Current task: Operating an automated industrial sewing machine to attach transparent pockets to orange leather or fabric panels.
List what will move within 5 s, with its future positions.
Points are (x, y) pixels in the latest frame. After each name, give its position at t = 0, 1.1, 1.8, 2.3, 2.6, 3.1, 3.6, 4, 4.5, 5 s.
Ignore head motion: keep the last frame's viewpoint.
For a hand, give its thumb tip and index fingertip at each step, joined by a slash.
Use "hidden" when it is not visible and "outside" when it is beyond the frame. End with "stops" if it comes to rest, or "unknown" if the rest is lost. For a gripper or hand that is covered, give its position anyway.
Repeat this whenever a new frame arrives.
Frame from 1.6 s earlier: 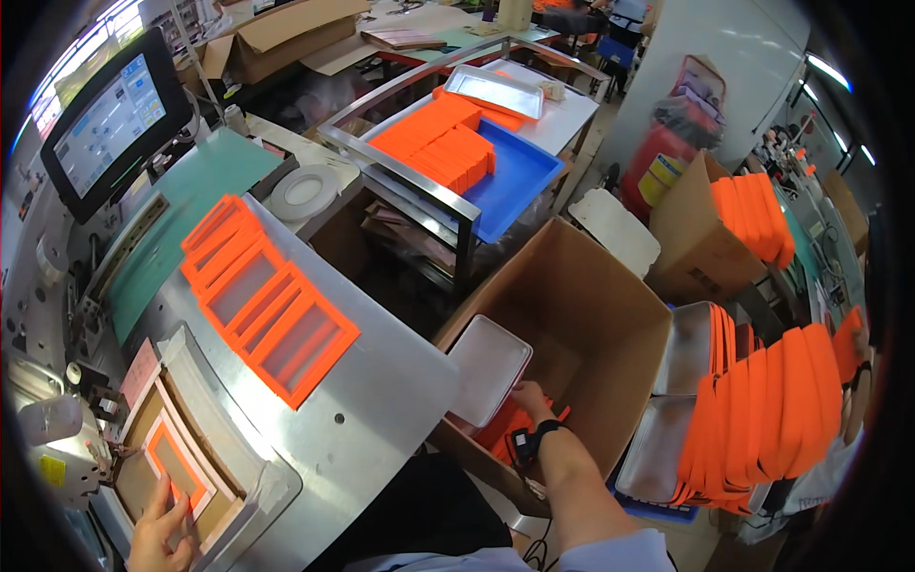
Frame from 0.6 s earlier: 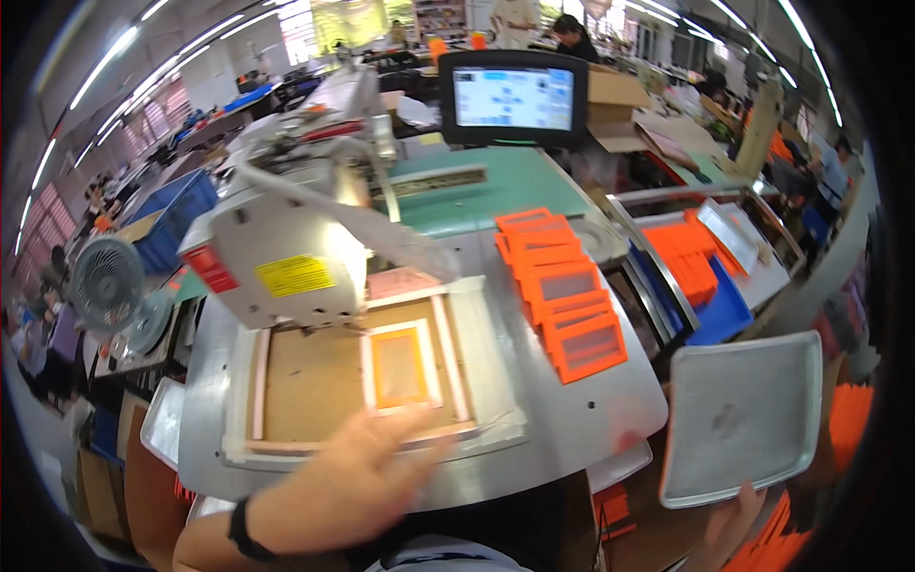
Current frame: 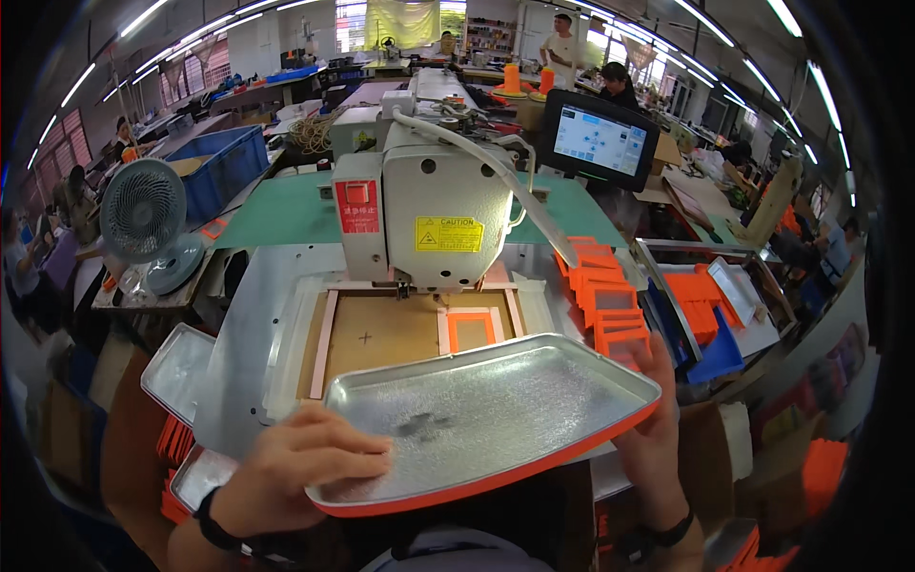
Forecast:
orange panel with silver lining: (479, 422) (426, 358) (421, 348) (424, 352) (431, 351) (438, 351) (452, 353) (447, 349) (446, 350) (431, 359)
left hand: (376, 482)/(389, 468) (311, 389)/(330, 372) (338, 415)/(345, 377) (345, 420)/(357, 402) (391, 398)/(402, 353) (393, 398)/(422, 328) (399, 431)/(411, 332) (395, 429)/(402, 328) (400, 426)/(408, 328) (422, 425)/(429, 342)
right hand: (612, 422)/(632, 353) (553, 370)/(541, 355) (542, 377)/(526, 363) (541, 384)/(522, 362) (531, 399)/(522, 364) (525, 413)/(522, 374) (518, 397)/(514, 312) (528, 321)/(507, 322) (513, 394)/(509, 312) (528, 404)/(519, 308)

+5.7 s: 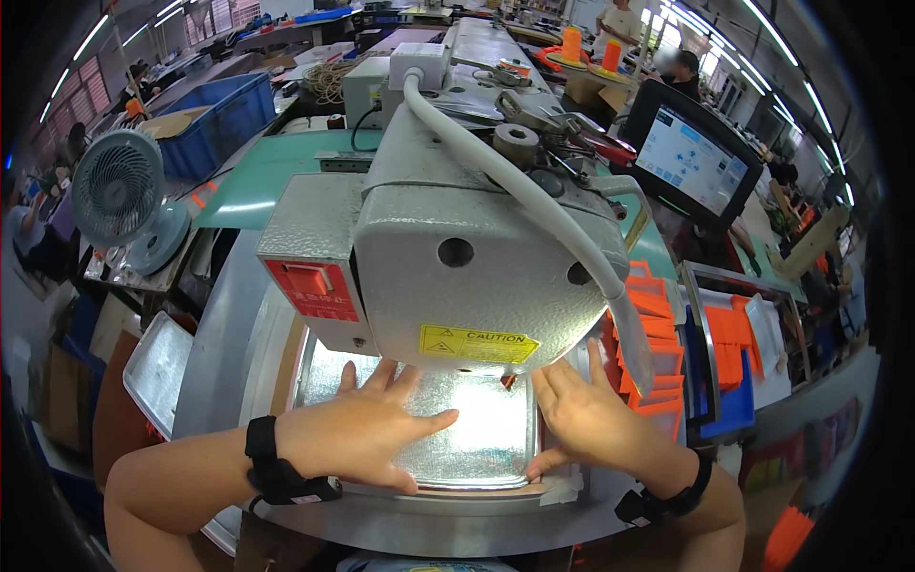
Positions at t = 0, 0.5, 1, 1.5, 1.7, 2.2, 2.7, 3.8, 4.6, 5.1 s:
orange panel with silver lining: (425, 412) (420, 405) (418, 405) (393, 401) (387, 401) (393, 404) (399, 395) (426, 386) (441, 386) (432, 371)
left hand: (410, 490)/(453, 417) (412, 488)/(452, 417) (404, 489)/(446, 417) (377, 485)/(422, 417) (367, 484)/(410, 416) (362, 461)/(406, 391) (366, 433)/(392, 371) (393, 397)/(389, 367) (422, 402)/(417, 362) (423, 402)/(439, 352)
right hand: (530, 476)/(542, 370) (535, 470)/(544, 359) (522, 471)/(533, 375) (500, 472)/(518, 383) (490, 473)/(504, 374) (484, 449)/(509, 378) (488, 422)/(494, 355) (527, 388)/(511, 328) (545, 376)/(526, 308) (535, 399)/(520, 311)

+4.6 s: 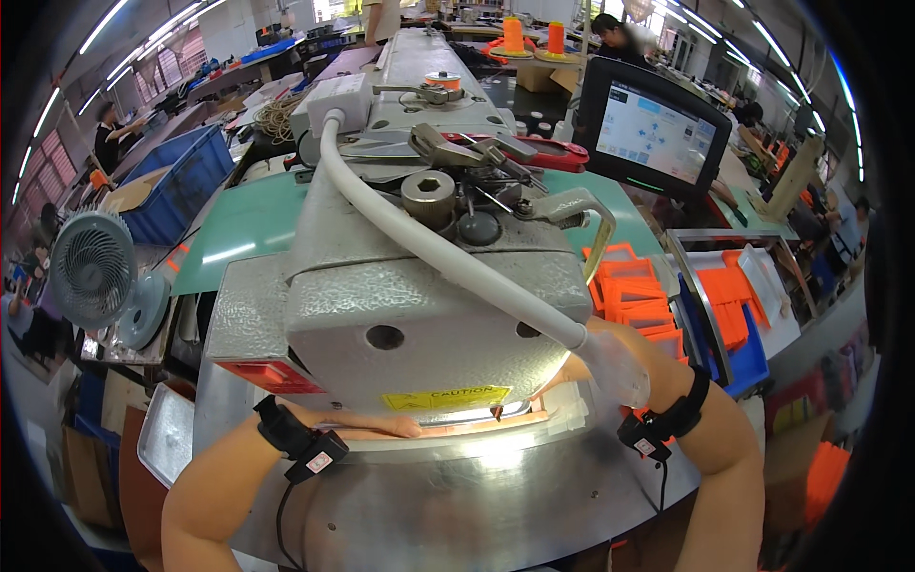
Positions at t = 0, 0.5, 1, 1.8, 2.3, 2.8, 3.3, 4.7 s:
orange panel with silver lining: (436, 416) (428, 399) (422, 422) (382, 454) (374, 468) (323, 512) outside (195, 496)
left hand: (421, 436)/(410, 394) (423, 434)/(431, 380) (326, 438)/(301, 393) (279, 510)/(252, 449) outside/(262, 525) outside unknown
right hand: (536, 390)/(507, 321) (536, 406)/(506, 320) (525, 423)/(537, 373) (482, 410)/(475, 378) (471, 414)/(453, 374) (453, 430)/(443, 416) (478, 440)/(477, 434) (450, 452)/(440, 430)

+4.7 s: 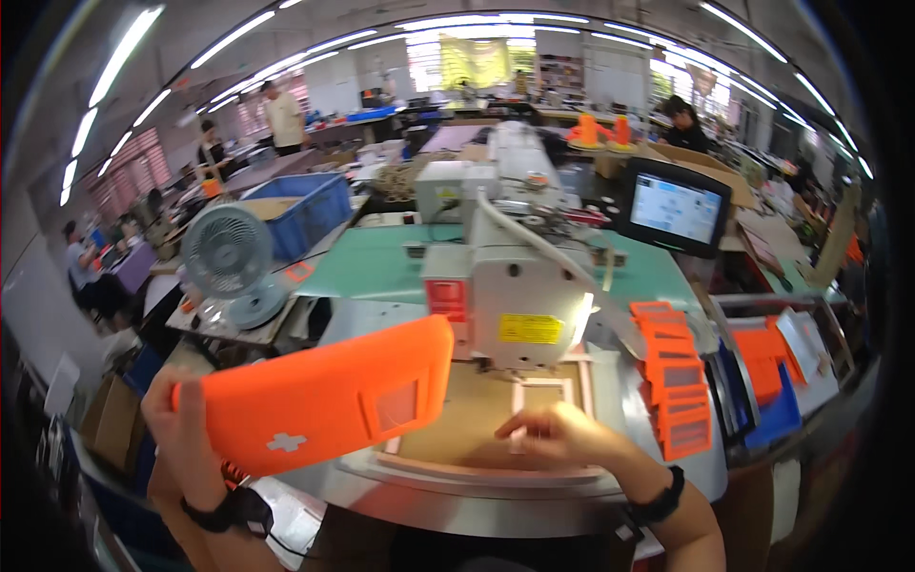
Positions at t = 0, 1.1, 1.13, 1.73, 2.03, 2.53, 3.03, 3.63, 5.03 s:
orange panel with silver lining: (317, 400) (296, 430) (294, 431) (288, 384) (312, 346) (320, 355) (314, 354) (309, 353) (256, 402)
left hand: (194, 373)/(194, 401) (169, 412)/(193, 420) (168, 413)/(191, 421) (164, 423)/(181, 409) (273, 442)/(254, 406) (296, 444)/(253, 407) (301, 447)/(257, 413) (294, 453)/(254, 418) (219, 483)/(195, 466)
right hand: (513, 423)/(508, 410) (382, 443)/(372, 443) (379, 444)/(370, 444) (370, 434)/(360, 435) (346, 445)/(336, 438) (334, 471)/(320, 459) (334, 477)/(324, 459) (333, 480)/(322, 466) (699, 472)/(706, 450)

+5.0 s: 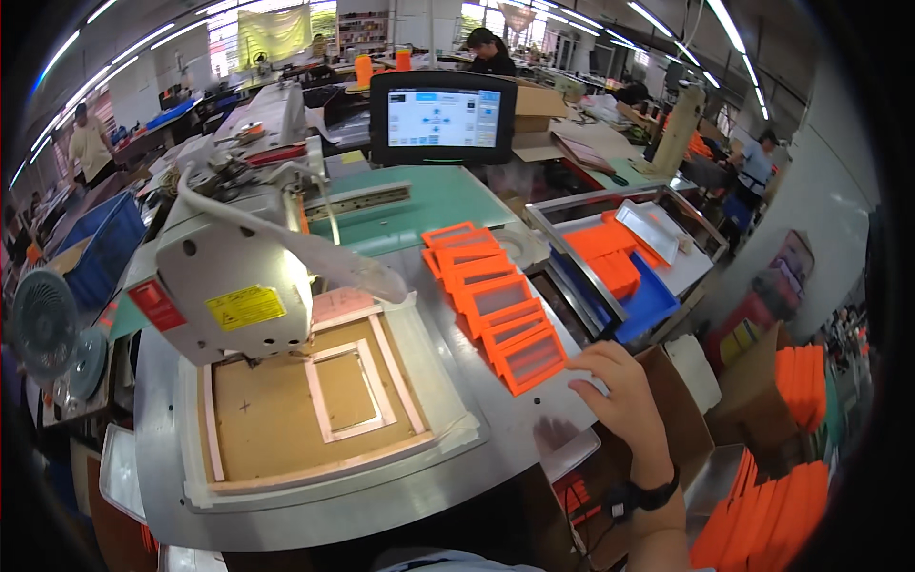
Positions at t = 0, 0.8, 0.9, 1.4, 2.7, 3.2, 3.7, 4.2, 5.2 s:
orange-framed transparent pocket: (533, 360) (545, 364) (519, 382) (361, 393) (353, 406) (353, 405) (352, 403) (353, 405) (335, 391)
left hand: (157, 568)/(133, 562) (312, 447)/(324, 401) (302, 439)/(309, 393) (306, 470)/(310, 422) (339, 448)/(334, 402) (338, 445)/(336, 395) (335, 435)/(335, 395) (325, 436)/(334, 399) (288, 439)/(315, 416)
right hand: (565, 396)/(562, 371) (560, 359)/(553, 336) (532, 360)/(523, 346) (350, 375)/(340, 354) (379, 429)/(373, 387) (375, 413)/(370, 368) (387, 426)/(366, 373) (356, 393)/(334, 370) (594, 390)/(570, 368)

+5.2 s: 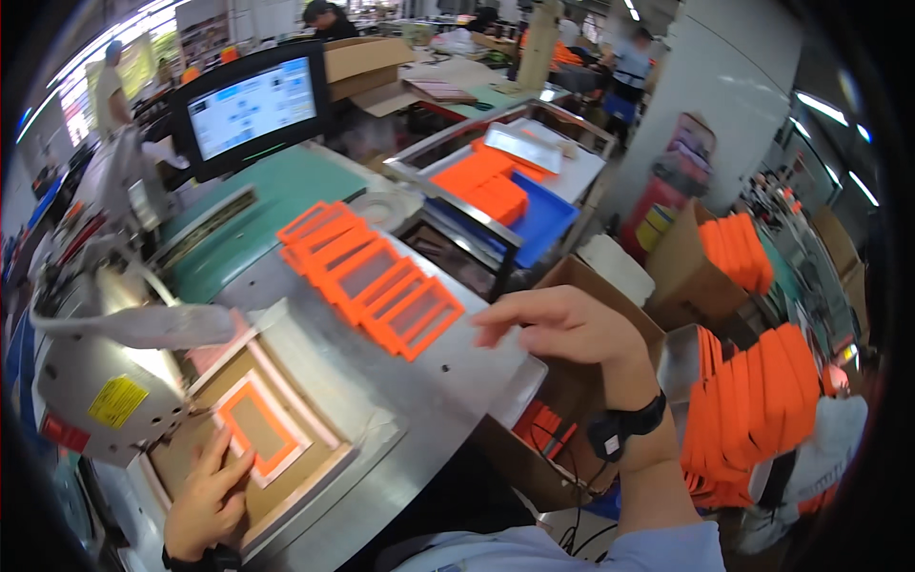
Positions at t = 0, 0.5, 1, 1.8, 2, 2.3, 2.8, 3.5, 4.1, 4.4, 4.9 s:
orange panel with silver lining: (520, 392) (506, 394) (535, 379) (367, 473) (295, 546) (179, 472) (171, 462) (227, 459) (229, 464) (233, 457) (237, 450)
right hand: (515, 345)/(480, 327) (529, 405)/(535, 412) (559, 393)/(557, 400) (446, 434)/(409, 402) (395, 412)/(355, 354) (348, 392)/(324, 362) (287, 382)/(280, 365) (348, 424)/(324, 422) (355, 440)/(329, 434) (350, 450)/(339, 436) (349, 462)/(337, 440)

